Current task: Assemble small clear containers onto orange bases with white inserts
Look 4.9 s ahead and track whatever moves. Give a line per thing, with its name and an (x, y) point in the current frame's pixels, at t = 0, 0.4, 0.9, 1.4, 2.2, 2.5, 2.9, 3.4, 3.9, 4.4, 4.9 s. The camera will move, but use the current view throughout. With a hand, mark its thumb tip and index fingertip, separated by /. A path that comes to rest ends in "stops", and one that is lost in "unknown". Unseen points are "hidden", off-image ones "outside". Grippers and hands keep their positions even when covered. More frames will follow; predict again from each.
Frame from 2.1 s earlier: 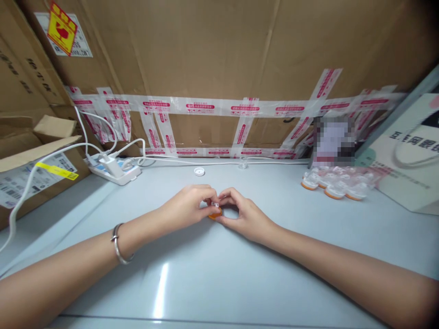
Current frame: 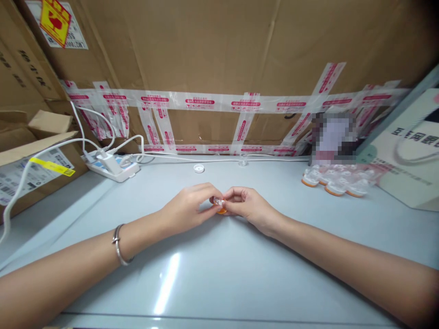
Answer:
white round insert disc: (199, 168) (199, 168) (199, 168) (199, 168) (206, 169) (207, 196) (211, 199) (211, 201) (214, 204) (217, 207) (219, 210)
small white basket piece: (216, 201) (219, 203) (195, 188) (179, 180) (170, 197) stops
left hand: (221, 206)/(224, 206) (220, 204)/(225, 203) (198, 191)/(201, 189) (177, 184)/(185, 180) (204, 174)/(211, 169) (207, 199)/(216, 190) (211, 202)/(216, 195) (214, 196)/(215, 200) (218, 201)/(220, 201) (222, 204)/(222, 203) (220, 214)/(224, 209)
right hand: (216, 207)/(222, 202) (215, 209)/(222, 203) (218, 205)/(215, 202) (223, 203)/(215, 198) (219, 213)/(216, 205) (219, 220)/(215, 199) (219, 217)/(216, 206) (218, 219)/(217, 207) (218, 219)/(220, 210) stops

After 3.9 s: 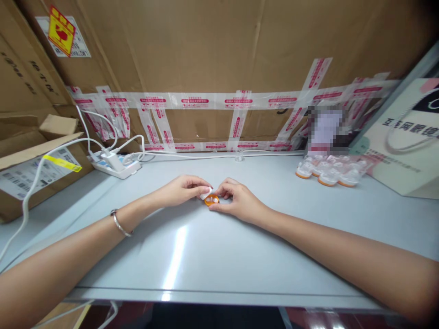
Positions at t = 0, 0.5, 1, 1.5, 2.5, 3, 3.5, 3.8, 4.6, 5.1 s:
orange round base: (212, 200) (211, 201) (211, 201) (212, 202) (216, 184) stops
white round insert disc: (206, 192) (209, 194) (211, 197) (211, 199) (210, 183) (209, 184) (208, 185) (209, 188) (209, 186) (210, 184)
left hand: (211, 191)/(214, 192) (214, 193)/(216, 193) (212, 202)/(217, 198) (210, 204)/(218, 200) (210, 193)/(215, 177) (210, 193)/(217, 180) (211, 194)/(211, 180) (209, 193)/(214, 184) (210, 194)/(216, 182) (212, 192)/(213, 179)
right hand: (211, 207)/(214, 200) (210, 208)/(215, 202) (209, 208)/(215, 201) (212, 209)/(212, 198) (220, 184)/(217, 178) (219, 183)/(216, 183) stops

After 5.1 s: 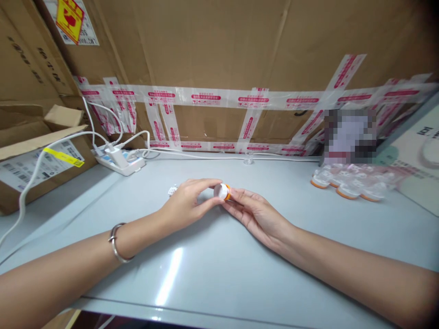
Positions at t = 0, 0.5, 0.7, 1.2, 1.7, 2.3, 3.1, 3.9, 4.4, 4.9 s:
orange round base: (227, 193) (226, 193) (224, 192) hidden hidden (216, 206) (215, 208) hidden hidden hidden
white round insert disc: (222, 192) (221, 193) (219, 193) (220, 196) (217, 203) (216, 200) (216, 203) (215, 206) (214, 201) (209, 195)
small white basket piece: (172, 191) (172, 191) (172, 191) (172, 191) (172, 191) (173, 190) (215, 198) (216, 204) (213, 196) (207, 190)
left hand: (222, 200)/(224, 185) (224, 202)/(222, 189) (225, 201)/(220, 194) (223, 203)/(223, 193) (222, 212)/(227, 200) (177, 200)/(183, 192) (213, 193)/(222, 194) (216, 202)/(224, 209) (214, 195)/(223, 191) (217, 204)/(217, 186)
right hand: (231, 191)/(229, 191) (231, 194)/(231, 194) (229, 194)/(228, 195) (227, 195)/(227, 195) (220, 201)/(225, 190) (221, 198)/(220, 197) (216, 213)/(214, 202) (214, 214)/(215, 207) (217, 210)/(215, 195) (249, 160)/(249, 147)

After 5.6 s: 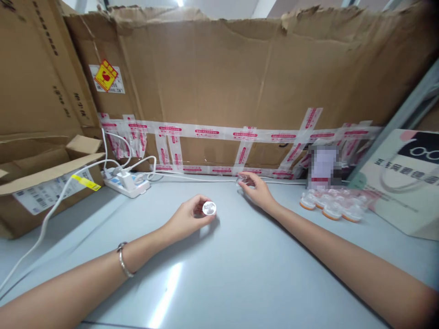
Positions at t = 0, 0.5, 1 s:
small clear container: (241, 180) (213, 191) (211, 198)
right hand: (239, 182)/(237, 174) (216, 199)/(210, 186) (215, 204)/(208, 192)

